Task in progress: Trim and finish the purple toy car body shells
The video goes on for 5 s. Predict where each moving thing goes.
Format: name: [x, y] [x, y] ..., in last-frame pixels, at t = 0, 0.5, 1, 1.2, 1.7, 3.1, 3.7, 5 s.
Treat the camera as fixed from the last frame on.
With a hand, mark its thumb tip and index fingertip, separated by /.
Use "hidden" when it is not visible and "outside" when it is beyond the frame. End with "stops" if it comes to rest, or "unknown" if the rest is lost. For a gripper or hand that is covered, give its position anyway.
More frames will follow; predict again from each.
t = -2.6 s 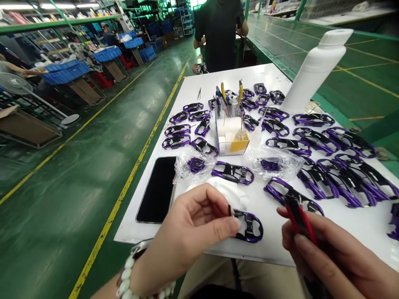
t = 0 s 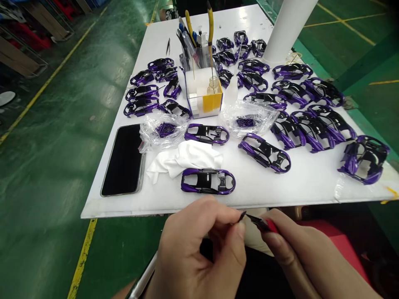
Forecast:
red utility knife: [268, 226] [279, 224] [271, 223] [264, 223] [264, 223] [255, 217] [271, 211] [267, 220]
small dark purple plastic part: [242, 216] [245, 215] [249, 220] [248, 219] [248, 219] [244, 218] [240, 215] [245, 218]
left hand: [233, 220]/[247, 231] [236, 219]/[250, 226] [244, 222]/[262, 226] [242, 223]/[263, 229] [238, 222]/[258, 226] [235, 226]/[249, 230] [229, 219]/[247, 220] [232, 218]/[250, 228]
right hand: [260, 230]/[267, 256] [269, 232]/[259, 239] [263, 227]/[251, 227] [257, 227]/[249, 230] [259, 226]/[251, 238] [256, 221]/[263, 249] [263, 214]/[272, 243] [273, 219]/[257, 211]

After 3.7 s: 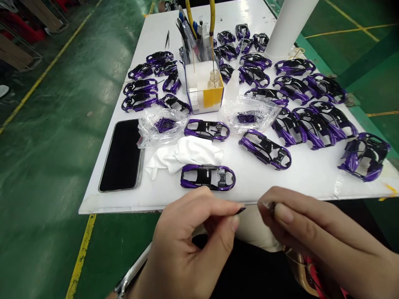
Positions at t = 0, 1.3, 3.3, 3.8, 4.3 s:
red utility knife: [271, 207] [267, 216] [269, 224] [276, 229] [283, 235]
small dark purple plastic part: [240, 211] [245, 214] [251, 227] [255, 236] [259, 237]
left hand: [229, 215]/[247, 216] [232, 213]/[250, 223] [248, 234]/[250, 240] [245, 243]/[253, 253] [246, 242]/[255, 252]
right hand: [264, 210]/[272, 238] [273, 215]/[256, 207] [299, 244]/[282, 245] unknown

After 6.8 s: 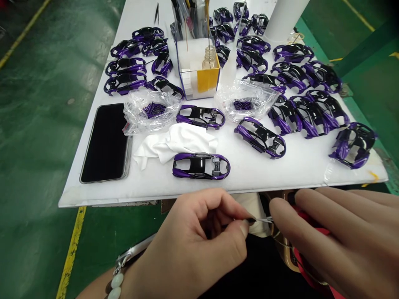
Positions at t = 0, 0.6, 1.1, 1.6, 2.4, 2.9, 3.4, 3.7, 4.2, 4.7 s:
red utility knife: hidden [298, 215] [268, 223] [309, 189] [272, 201] [277, 206] [293, 228] [281, 224] [277, 223] [276, 224]
small dark purple plastic part: [250, 221] [250, 219] [250, 225] [246, 212] [240, 208] [246, 220] [250, 221] stops
left hand: [259, 233]/[249, 229] [255, 237]/[249, 229] [243, 227]/[247, 239] [246, 214]/[244, 223] [249, 212]/[249, 207] [256, 222]/[247, 230] [254, 226]/[247, 232] [252, 227]/[249, 239] stops

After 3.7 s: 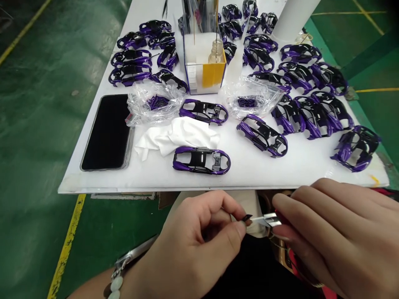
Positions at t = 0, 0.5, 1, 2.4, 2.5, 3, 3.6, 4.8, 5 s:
red utility knife: [279, 219] [274, 219] [274, 219] [279, 213] [280, 212] [273, 220] [268, 225] [273, 227] [274, 229]
small dark purple plastic part: [246, 218] [246, 217] [246, 217] [246, 218] [249, 223] [248, 231] [247, 236] stops
left hand: [249, 221]/[245, 233] [247, 222]/[246, 233] [247, 220]/[245, 230] [249, 223]/[244, 230] [252, 226]/[247, 234] [250, 235]/[241, 242] [251, 236]/[240, 245] [253, 240]/[241, 240] [254, 238]/[241, 239]

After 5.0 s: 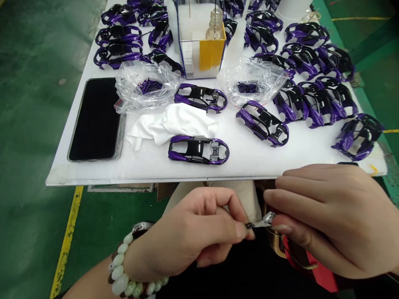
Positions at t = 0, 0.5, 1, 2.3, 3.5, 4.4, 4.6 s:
red utility knife: [273, 218] [273, 212] [304, 186] [271, 208] [280, 197] [275, 189] [276, 192]
small dark purple plastic part: [249, 226] [248, 218] [255, 223] [240, 206] [237, 199] stops
left hand: [253, 227]/[240, 228] [249, 222]/[241, 222] [245, 226]/[247, 230] [239, 208]/[240, 231] [238, 200]/[235, 209] [240, 204]/[234, 208] [238, 204]/[235, 211]
right hand: [272, 219]/[268, 212] [271, 210]/[271, 205] [298, 191]/[299, 189] [265, 215]/[269, 200] [276, 205]/[274, 196] [270, 205]/[268, 180] unknown

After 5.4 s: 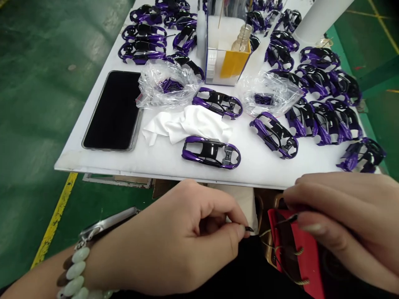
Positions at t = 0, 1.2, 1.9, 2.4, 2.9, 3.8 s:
red utility knife: [294, 218] [274, 218] [303, 217] [366, 181] hidden hidden
small dark purple plastic part: [249, 229] [253, 225] [250, 206] [248, 187] hidden hidden
left hand: [243, 225]/[245, 253] [236, 224]/[245, 258] [238, 219]/[257, 235] [212, 187]/[232, 218] unknown
right hand: [295, 214]/[289, 203] [259, 227]/[287, 231] [278, 234]/[294, 224] [335, 172]/[320, 178] unknown

